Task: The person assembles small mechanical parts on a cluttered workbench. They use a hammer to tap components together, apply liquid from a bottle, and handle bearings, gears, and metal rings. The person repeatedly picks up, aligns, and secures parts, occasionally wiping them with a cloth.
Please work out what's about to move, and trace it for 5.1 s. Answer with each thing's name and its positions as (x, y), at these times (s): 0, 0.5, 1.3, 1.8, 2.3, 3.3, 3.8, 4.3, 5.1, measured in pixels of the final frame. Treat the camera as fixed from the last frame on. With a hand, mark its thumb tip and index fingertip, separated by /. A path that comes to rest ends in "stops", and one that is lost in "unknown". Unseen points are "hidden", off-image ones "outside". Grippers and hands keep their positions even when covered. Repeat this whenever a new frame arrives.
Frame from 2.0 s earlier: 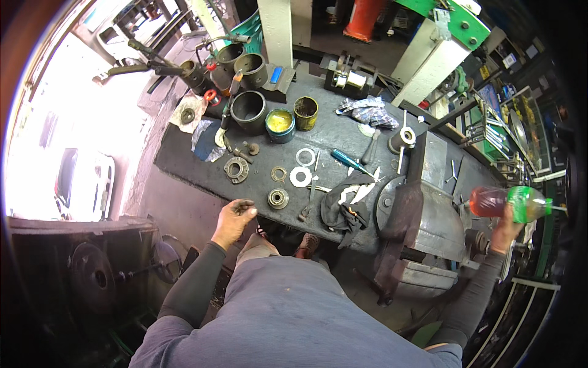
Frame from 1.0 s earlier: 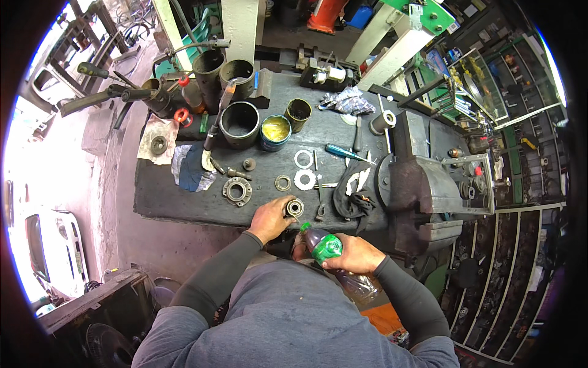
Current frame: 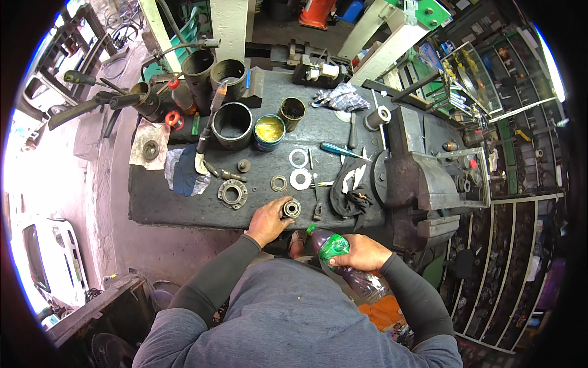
green-labelled plastic bottle of red oil: (345, 261) (346, 260) (343, 253) (337, 257) (349, 261) (353, 112) stops
small dark metal ring: hidden hidden hidden hidden hidden (263, 231) (290, 207) hidden hidden
left hand: (294, 221)/(286, 198) (291, 222)/(284, 199) (292, 221)/(288, 197) (293, 221)/(288, 197) (292, 221)/(286, 198) (276, 236)/(257, 207) (295, 221)/(289, 183) (279, 204)/(271, 189) (282, 210)/(274, 195)
right hand: (331, 263)/(337, 247) (332, 261)/(339, 246) (329, 254)/(332, 238) (323, 260)/(327, 244) (337, 263)/(340, 244) (338, 117)/(359, 101) (293, 205)/(296, 204) (293, 205)/(299, 209) (292, 209)/(292, 214)

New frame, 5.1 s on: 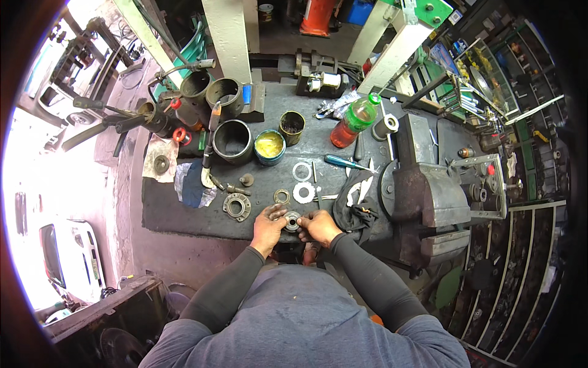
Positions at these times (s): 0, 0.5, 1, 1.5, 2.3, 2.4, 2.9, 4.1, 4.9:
round geared clutch hub: (292, 222) (291, 219) (291, 218) (291, 215) (309, 215) (308, 218) (308, 211) (310, 221) (302, 210)
dark wiping cloth: (356, 204) (356, 204) (356, 204) (353, 198) (323, 174) (341, 175) (322, 210) (336, 185) (341, 186)
left hand: (286, 219)/(280, 204) (286, 223)/(278, 202) (287, 221)/(280, 199) (291, 228)/(294, 203) (298, 224)/(306, 199) (294, 225)/(308, 202) (297, 200)/(312, 193) (295, 203)/(316, 204) (280, 191)/(306, 198)
right hand: (297, 219)/(297, 223) (297, 218)/(296, 222) (297, 219)/(296, 223) (359, 212)/(365, 198) (328, 167)/(320, 161) (355, 161)/(340, 157) (316, 215)/(325, 179) (339, 176)/(337, 167) (336, 201)/(339, 179)

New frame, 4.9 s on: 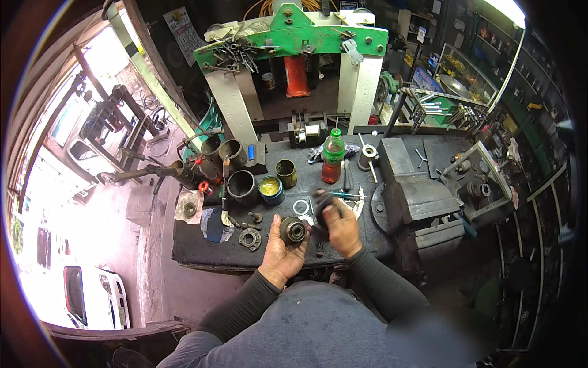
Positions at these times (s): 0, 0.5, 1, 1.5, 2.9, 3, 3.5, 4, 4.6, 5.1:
round geared clutch hub: (293, 231) (278, 234) (277, 234) (268, 237) (221, 292) (217, 286) (234, 251) (259, 243) (268, 238) (247, 234)
dark wiping cloth: (322, 208) (281, 224) (288, 221) (341, 184) (338, 220) stops
steel shaft with pinion gear: (255, 217) (255, 217) (255, 217) hidden (257, 217) (255, 212) (257, 251) (277, 245) (285, 237) (266, 240)
left hand: (273, 216)/(294, 220) (265, 215)/(285, 215) (265, 214)/(278, 218) (255, 219)/(269, 225) (211, 283)/(217, 284) (203, 279)/(213, 279) (219, 243)/(231, 243) (244, 232)/(257, 233) (259, 230)/(265, 228) (244, 231)/(248, 227)
right hand: (313, 215)/(313, 199) (286, 230)/(284, 212) (276, 241)/(270, 221) (321, 188)/(341, 162) (263, 219)/(261, 209) (263, 215)/(264, 212) (269, 262)/(270, 247) (283, 255)/(284, 239) (285, 255)/(287, 226) (325, 163)/(342, 148)

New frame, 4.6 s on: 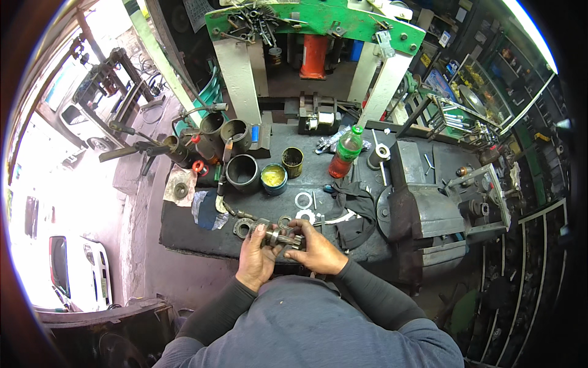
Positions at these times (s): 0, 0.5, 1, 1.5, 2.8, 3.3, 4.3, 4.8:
green-labelled plastic bottle of red oil: (346, 153) (348, 147) (328, 200) (330, 198) (338, 201) (338, 201) (330, 154) (329, 157)
round geared clutch hub: (269, 236) (246, 230) (253, 230) (268, 229) (265, 229) (270, 229) (248, 245) (269, 230)
steel shaft with pinion gear: (290, 240) (271, 243) (275, 244) (286, 249) (285, 248) (289, 249) (269, 250) (289, 236)
left hand: (260, 227)/(266, 224) (244, 227)/(248, 221) (249, 221)/(257, 220) (266, 219)/(271, 219) (262, 221)/(268, 218) (268, 222)/(274, 214) (242, 235)/(250, 231) (259, 222)/(267, 218)
right hand: (286, 257)/(290, 223) (334, 156)/(353, 143) (358, 188)/(337, 173) (352, 192)/(331, 179) (365, 191)/(338, 180) (363, 189)/(342, 176) (320, 163)/(340, 150) (291, 252)/(295, 230)

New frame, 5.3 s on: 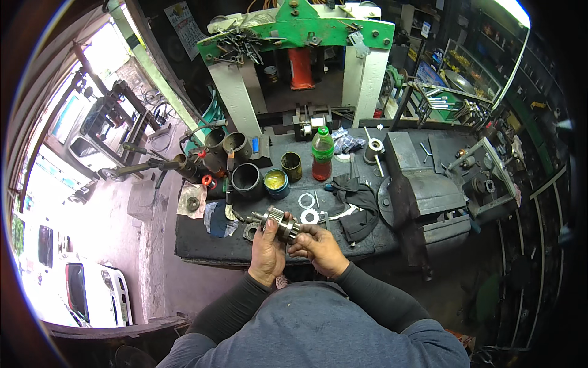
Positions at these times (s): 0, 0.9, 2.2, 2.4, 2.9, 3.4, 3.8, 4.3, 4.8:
round geared clutch hub: (280, 225) (263, 229) (271, 232) (271, 231) (277, 235) (291, 238) (280, 240) (288, 239) (288, 239)
steel shaft with pinion gear: (296, 232) (272, 229) (289, 238) (289, 237) (298, 240) (340, 258) (338, 249) (413, 270) (454, 280)
left hand: (267, 219)/(280, 213) (242, 221)/(271, 216) (263, 236)/(269, 216) (267, 239)/(267, 213) (282, 237)/(275, 222) (300, 246)/(288, 228) (286, 251)/(269, 224) (276, 248)/(251, 230) (407, 274)/(407, 255)
right hand: (295, 239)/(296, 224) (275, 241)/(281, 225) (288, 233)/(288, 232) (291, 230)/(289, 232) (292, 249)/(301, 231) (334, 263)/(340, 243) (334, 265)/(337, 242) (407, 286)/(407, 259) (449, 286)/(454, 268)

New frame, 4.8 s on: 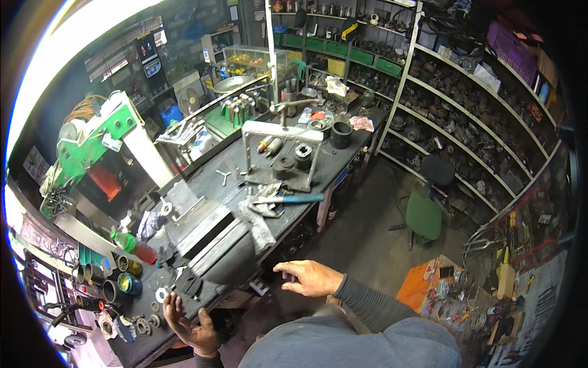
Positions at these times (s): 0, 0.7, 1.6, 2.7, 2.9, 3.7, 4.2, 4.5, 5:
steel shaft with pinion gear: (289, 277) hidden hidden hidden hidden (337, 215) (291, 284) (256, 328) (207, 325)
left hand: (202, 310)/(168, 302) (258, 207)/(252, 201) (262, 222)/(239, 227) (327, 204)/(319, 206) (325, 210)/(317, 213) (303, 293)/(300, 295) (275, 367)/outside outside (155, 326)/(147, 323)
right hand: (286, 287)/(277, 267) (395, 216)/(394, 204) (323, 148)/(322, 150) (333, 159)/(329, 159) (331, 162)/(329, 162) (340, 218)/(335, 220) (296, 294)/(292, 294) (257, 334)/(249, 331) (206, 327)/(203, 322)

